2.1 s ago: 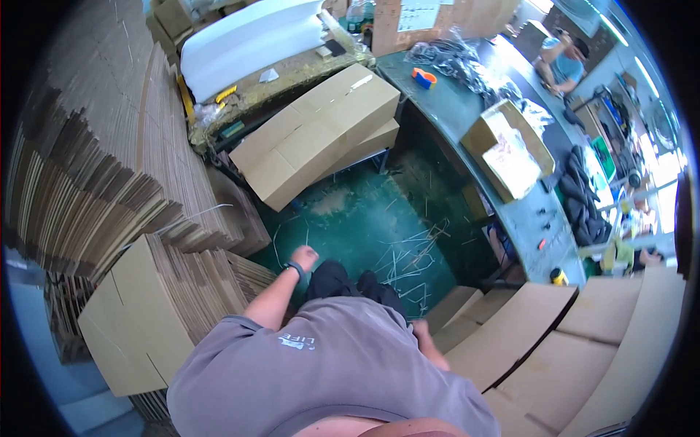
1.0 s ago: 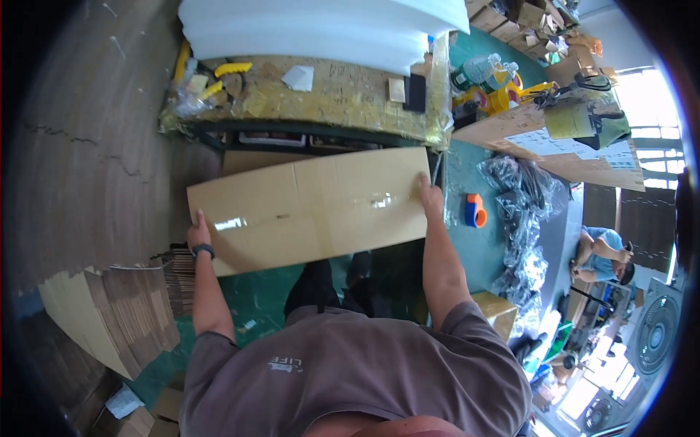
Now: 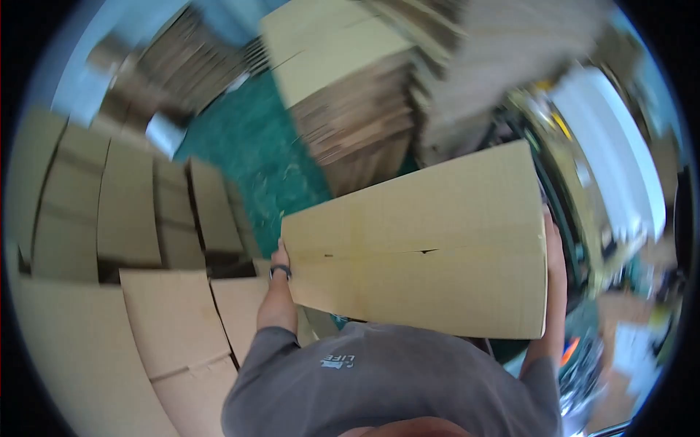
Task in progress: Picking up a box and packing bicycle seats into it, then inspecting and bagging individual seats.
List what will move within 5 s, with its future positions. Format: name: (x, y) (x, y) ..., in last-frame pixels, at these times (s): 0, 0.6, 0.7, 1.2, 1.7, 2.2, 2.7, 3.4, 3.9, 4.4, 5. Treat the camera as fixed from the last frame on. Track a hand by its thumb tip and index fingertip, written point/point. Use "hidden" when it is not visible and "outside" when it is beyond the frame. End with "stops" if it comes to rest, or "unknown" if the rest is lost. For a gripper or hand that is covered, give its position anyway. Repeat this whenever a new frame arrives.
sealed long cardboard box: (421, 249) (297, 142) (277, 129) (231, 94) (235, 55) (243, 22) (247, 12) (261, 22) (262, 31) stops
left hand: (277, 237)/(285, 249) (230, 209)/(239, 223) (217, 198)/(227, 208) (193, 164)/(202, 171) (203, 91)/(206, 101) (217, 55)/(220, 63) (220, 35)/(221, 41) (232, 33)/(231, 38) (256, 30)/(255, 35) (255, 34)/(254, 39) (197, 22)/(194, 18)
right hand: (546, 208)/(535, 211) (275, 50)/(296, 44) (254, 43)/(273, 38) (203, 42)/(215, 38) (227, 20)/(234, 16) outside outside (277, 5)/(280, 9) (272, 25)/(276, 20) (287, 23)/(292, 22) (282, 20)/(287, 20)

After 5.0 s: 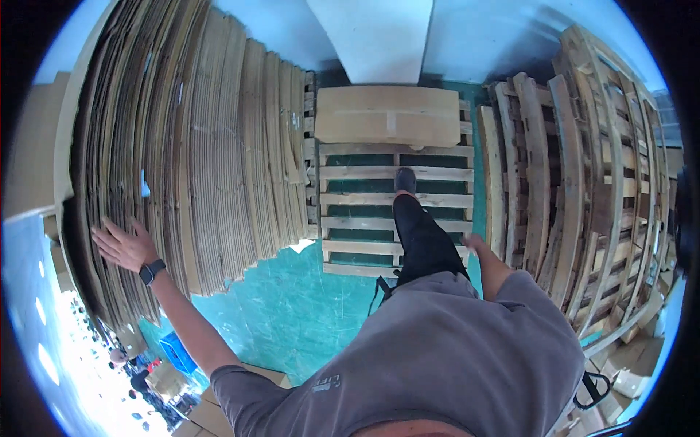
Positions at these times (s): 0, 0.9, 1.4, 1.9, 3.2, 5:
left hand: (128, 227)/(102, 226) (138, 207)/(114, 214) (139, 195)/(115, 202) (223, 290)/(198, 271) outside unknown
right hand: (456, 241)/(463, 235) (463, 161)/(466, 166) (391, 151)/(397, 152) (395, 193)/(401, 196) outside outside

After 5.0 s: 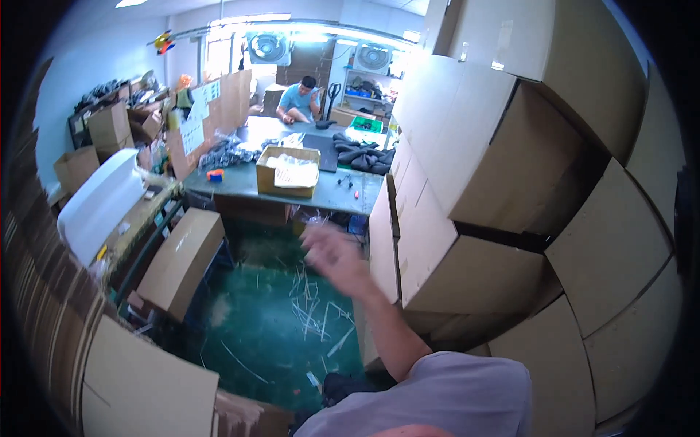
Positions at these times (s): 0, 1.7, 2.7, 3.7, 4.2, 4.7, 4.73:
open long cardboard box: (530, 44) (219, 43) (165, 236) (162, 239) (159, 229) (164, 239) (164, 239)
right hand: (316, 259)/(316, 244) (254, 29)/(270, 21) (207, 215)/(214, 225) (184, 209)/(183, 216) (198, 188)/(202, 193) (224, 161)/(227, 154) (224, 161)/(227, 153)

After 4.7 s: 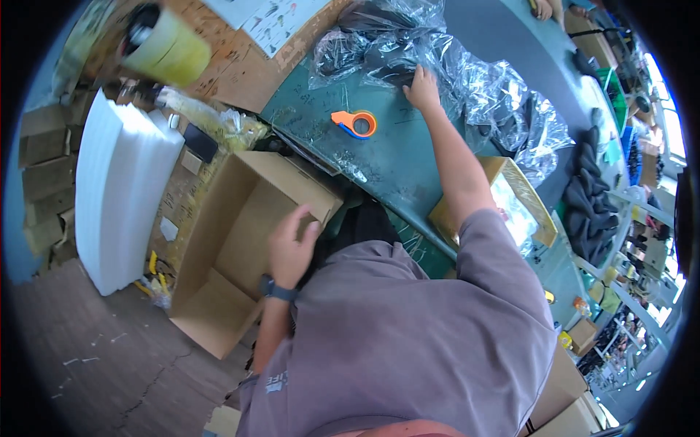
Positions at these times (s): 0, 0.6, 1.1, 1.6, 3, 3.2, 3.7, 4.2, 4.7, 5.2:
bagged black bicycle seat: (394, 59) (431, 164) (384, 189) (227, 275) (221, 285) stops
bagged black bicycle seat: (454, 72) (442, 71) (452, 128) (242, 264) hidden hidden (240, 270) stops
bagged black bicycle seat: hidden hidden hidden hidden (448, 96) (428, 110) (386, 164) (418, 162) (275, 210) (243, 236)
bagged black bicycle seat: hidden hidden hidden hidden (511, 108) (511, 108) (476, 97) (427, 113) (317, 141) (273, 240)
left hand: (312, 224)/(304, 206) (431, 184)/(429, 148) (382, 235)/(355, 178) (243, 285)/(241, 285) (409, 153)/(401, 134) (423, 132)/(404, 126) (419, 167)/(401, 161) (411, 185)/(396, 174) (266, 255)/(264, 247) (250, 254)/(245, 256)
right hand: (401, 85)/(416, 64) (442, 85)/(459, 70) (432, 108)/(429, 108) (237, 244)/(238, 243) (467, 109)/(487, 106) (452, 139)/(467, 124) (464, 94)/(476, 82) (439, 138)/(447, 128) (334, 195)/(330, 174) (246, 235)/(240, 240)

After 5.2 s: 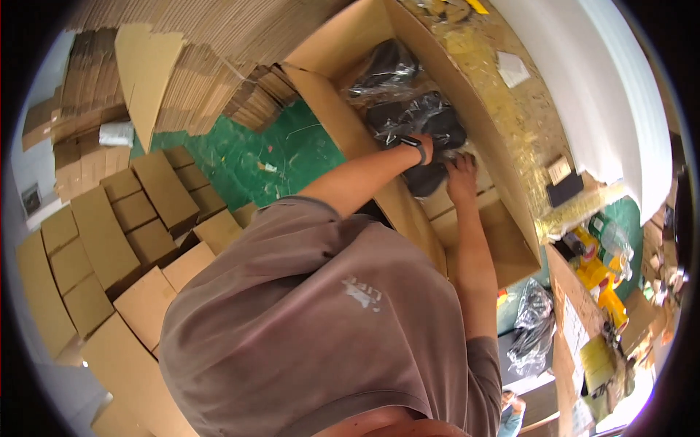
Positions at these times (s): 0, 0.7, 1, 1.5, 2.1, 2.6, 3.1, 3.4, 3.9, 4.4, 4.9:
bagged black bicycle seat: (435, 122) (419, 135) stops
bagged black bicycle seat: (424, 175) (434, 160) stops
bagged black bicycle seat: hidden (445, 366) (455, 355) (430, 332) (476, 264) (455, 173) (447, 178) (451, 182) stops
bagged black bicycle seat: (430, 383) (430, 383) (430, 383) (423, 386) (450, 341) (477, 240) (470, 229) (476, 244) (476, 244) (468, 191) (461, 204)
bagged black bicycle seat: (530, 344) (530, 344) (530, 344) (530, 344) (530, 344) (530, 344) (530, 344) (536, 342) (520, 330) (477, 259) (473, 221)
left hand: (426, 156)/(422, 139) (466, 323)/(487, 317) (456, 352)/(473, 340) (419, 314)/(445, 308) (448, 279)/(458, 261) (444, 190)/(437, 163) (424, 190)/(430, 172) (434, 220)/(445, 202) (446, 246)/(458, 232) (437, 209)/(452, 207) (428, 121)/(429, 103)
right hand: (455, 177)/(452, 162) (449, 371)/(436, 389) (445, 349)/(447, 360) (430, 361)/(428, 367) (439, 348)/(440, 342) (488, 247)/(488, 246) (490, 256)/(504, 252) (528, 337)/(538, 351) (512, 331)/(509, 329) (467, 285)/(481, 281) (451, 228)/(470, 234)

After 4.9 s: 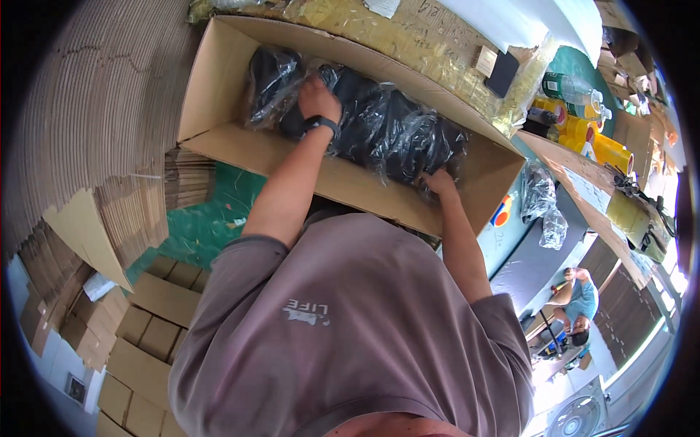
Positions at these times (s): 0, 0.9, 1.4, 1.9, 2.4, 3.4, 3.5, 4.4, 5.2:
bagged black bicycle seat: (306, 104) (319, 97) (319, 97) (319, 97) hidden hidden hidden hidden hidden
bagged black bicycle seat: (485, 323) (485, 323) (485, 323) (485, 323) (485, 323) (521, 278) (541, 255) (276, 111) (259, 76)
bagged black bicycle seat: (538, 191) (538, 191) (538, 191) (538, 191) (538, 191) (538, 191) (538, 191) (523, 196) (300, 104)
white foam sheet: hidden hidden outside outside (353, 87) (399, 140) stops
left hand: (339, 93)/(328, 76) (375, 122)/(387, 98) (509, 61)/(518, 53) outside (361, 159)/(367, 150) (517, 305)/(521, 289) (521, 298)/(525, 286) (231, 139)/(233, 116) (252, 92)/(251, 79)
right hand: (427, 171)/(447, 164) (440, 209)/(446, 205) (442, 211)/(445, 210) (446, 206)/(448, 207) (490, 284)/(497, 282) (503, 307)/(505, 293) (510, 280)/(513, 268) (506, 224)/(509, 209) (330, 141)/(335, 122)

